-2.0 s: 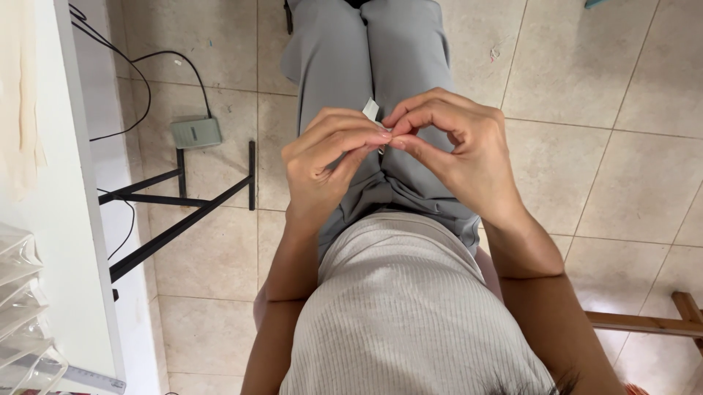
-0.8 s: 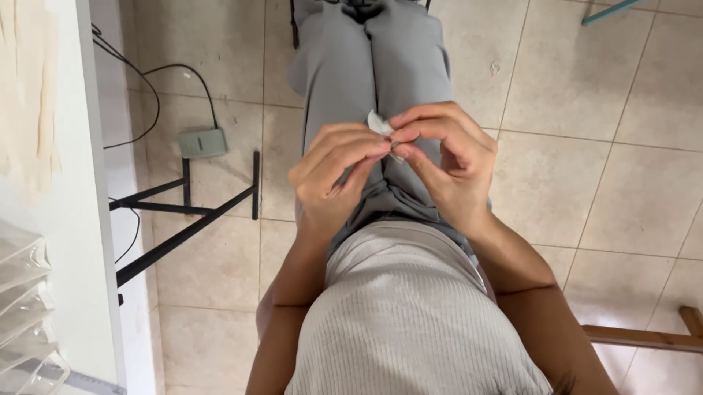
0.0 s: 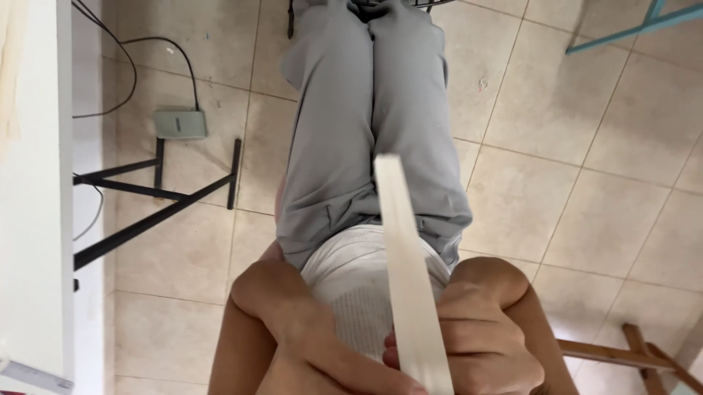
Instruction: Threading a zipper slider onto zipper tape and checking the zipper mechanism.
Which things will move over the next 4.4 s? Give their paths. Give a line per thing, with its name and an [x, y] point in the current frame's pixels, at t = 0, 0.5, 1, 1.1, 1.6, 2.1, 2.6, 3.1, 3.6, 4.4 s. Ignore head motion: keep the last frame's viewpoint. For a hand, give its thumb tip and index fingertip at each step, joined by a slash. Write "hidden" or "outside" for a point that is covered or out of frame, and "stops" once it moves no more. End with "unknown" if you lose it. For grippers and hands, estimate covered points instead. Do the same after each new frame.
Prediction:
cream zipper tape: [411, 285] [449, 296] [464, 328] [461, 328] [446, 318] [415, 230] [375, 154] [367, 161] [358, 137] [354, 121]
small metal zipper slider: hidden hidden hidden hidden hidden hidden hidden [371, 133] [369, 154] [365, 141]
right hand: [414, 364]/[411, 348] [419, 371]/[433, 377] [421, 356]/[442, 364] [426, 355]/[449, 365] [436, 351]/[472, 364] [407, 256]/[427, 269] [366, 164]/[385, 151] [372, 142]/[378, 139] [371, 157]/[377, 154] [385, 136]/[386, 130]

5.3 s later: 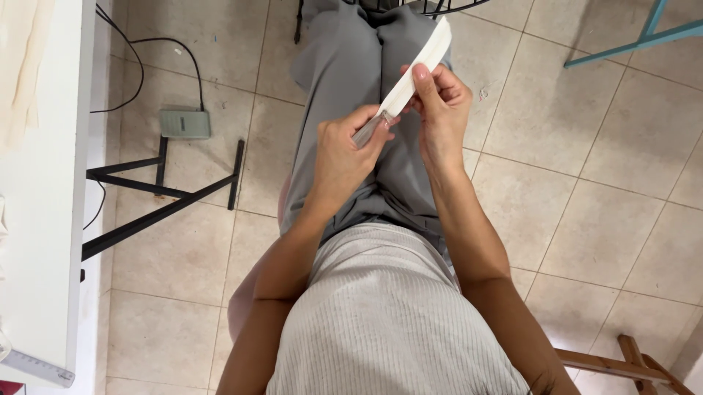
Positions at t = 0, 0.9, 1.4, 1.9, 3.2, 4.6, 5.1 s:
cream zipper tape: [404, 88] outside outside stops
cream zipper tape: hidden hidden hidden hidden [355, 114] [356, 137] [361, 127]
small metal zipper slider: [387, 116] hidden hidden outside outside hidden hidden
left hand: [386, 119]/[393, 108] [323, 59]/[325, 37] outside outside [358, 62]/[360, 49] [353, 109]/[358, 108] [354, 112]/[358, 107]
right hand: [420, 66]/[406, 71] outside outside outside outside [367, 110]/[376, 108] [387, 104]/[394, 101]

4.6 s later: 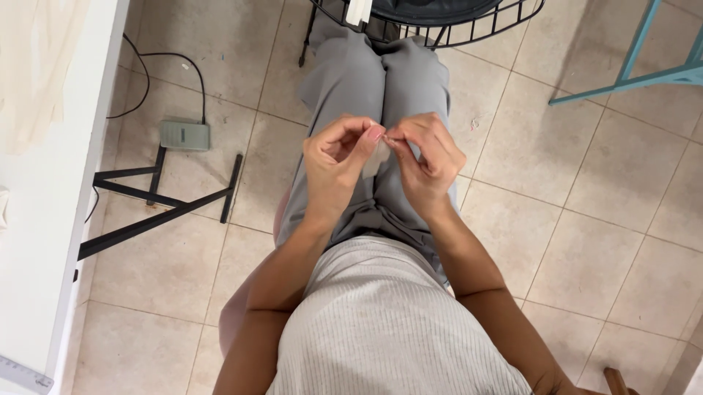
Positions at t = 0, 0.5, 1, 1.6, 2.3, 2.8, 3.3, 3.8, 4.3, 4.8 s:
cream zipper tape: [376, 156] [380, 148] [384, 154] [369, 156] [374, 154] [367, 160] [361, 161] [360, 164] [361, 165] [374, 166]
small metal zipper slider: [386, 136] [396, 134] [405, 132] [402, 131] [394, 137] [389, 142] [398, 144] [401, 149] [396, 154] [394, 153]
left hand: [375, 131]/[379, 130] [376, 133]/[378, 129] [385, 148]/[382, 146] [380, 149]/[380, 144] [374, 151]/[374, 144] [370, 147]/[373, 139] [385, 151]/[381, 146] [388, 154]/[383, 148] [386, 156]/[382, 152] [387, 160]/[385, 156]
right hand: [387, 132]/[397, 130] [404, 128]/[411, 125] [410, 132]/[401, 123] [406, 133]/[410, 127] [386, 147]/[389, 140] [391, 144]/[397, 137] [402, 146]/[407, 141] [406, 152]/[416, 148] [406, 151]/[430, 145] [405, 150]/[429, 140]

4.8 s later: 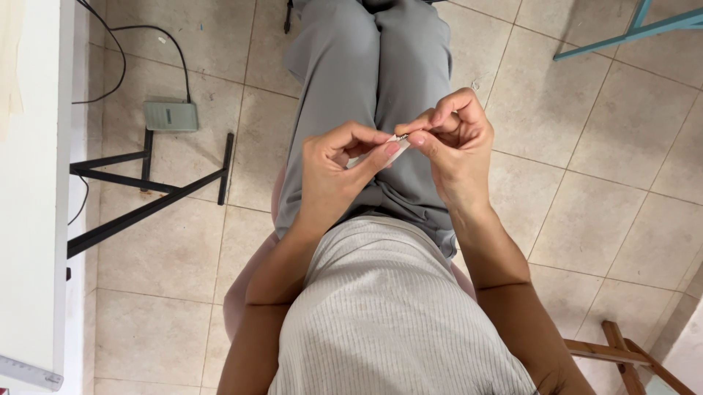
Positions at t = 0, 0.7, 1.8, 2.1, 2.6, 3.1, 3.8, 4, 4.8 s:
cream zipper tape: [379, 154] [385, 151] [389, 142] [400, 147] [407, 147] [411, 147] [400, 153] [382, 123] [392, 120]
small metal zipper slider: [401, 137] [394, 137] [391, 159] [393, 157] [413, 145] [407, 145] [399, 144] [403, 151] hidden
left hand: [393, 146]/[391, 142] [388, 141]/[387, 139] [387, 156]/[383, 151] [398, 154]/[395, 146] [410, 153]/[402, 140] [404, 149]/[402, 142] [391, 143]/[388, 138] [396, 145]/[391, 142] [402, 145]/[404, 140]
right hand: [412, 133]/[439, 121] [401, 137]/[417, 111] [398, 173]/[427, 144] [395, 159]/[413, 148] [413, 147]/[420, 141] [416, 156]/[414, 148] [403, 158]/[411, 148] [410, 155]/[417, 145] [413, 144]/[414, 138]

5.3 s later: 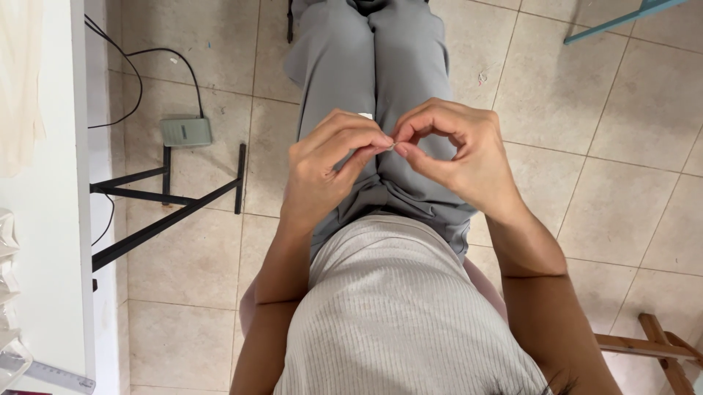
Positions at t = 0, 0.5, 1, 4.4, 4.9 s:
cream zipper tape: [369, 118] [386, 132] [379, 134] [450, 287] [466, 307]
left hand: [384, 142]/[384, 138] [385, 143]/[385, 137] [363, 131]/[375, 113] unknown
right hand: [400, 148]/[401, 140] [394, 145]/[398, 139] [401, 129]/[405, 121] [424, 337]/[444, 347] [417, 321]/[443, 337]

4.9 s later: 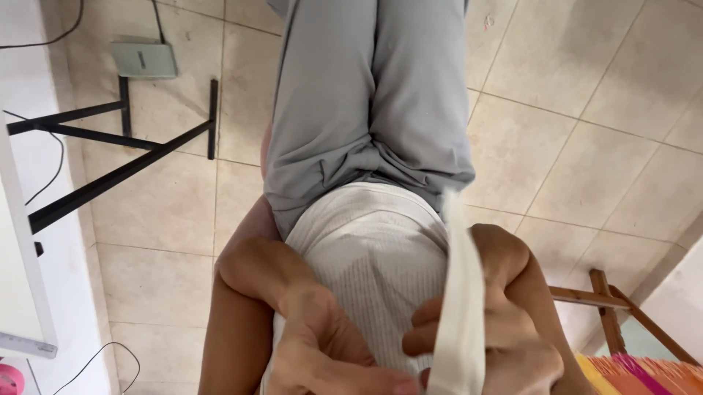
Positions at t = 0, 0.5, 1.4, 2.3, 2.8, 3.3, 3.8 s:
cream zipper tape: [461, 307] [380, 120] [434, 117] [429, 134] [439, 143] [456, 315] [494, 303]
small metal zipper slider: hidden [460, 171] [426, 34] hidden hidden hidden hidden
left hand: [378, 336]/[380, 337] [442, 172]/[444, 160] [414, 36]/[417, 32] [422, 62]/[426, 54] [431, 188]/[430, 192] [468, 286]/[427, 317] [460, 299]/[436, 321]
right hand: [418, 347]/[442, 356] [454, 182]/[450, 208] [426, 41]/[417, 70] [437, 63]/[428, 93] [433, 203]/[430, 209] [474, 364]/[445, 347] [446, 362]/[444, 354]

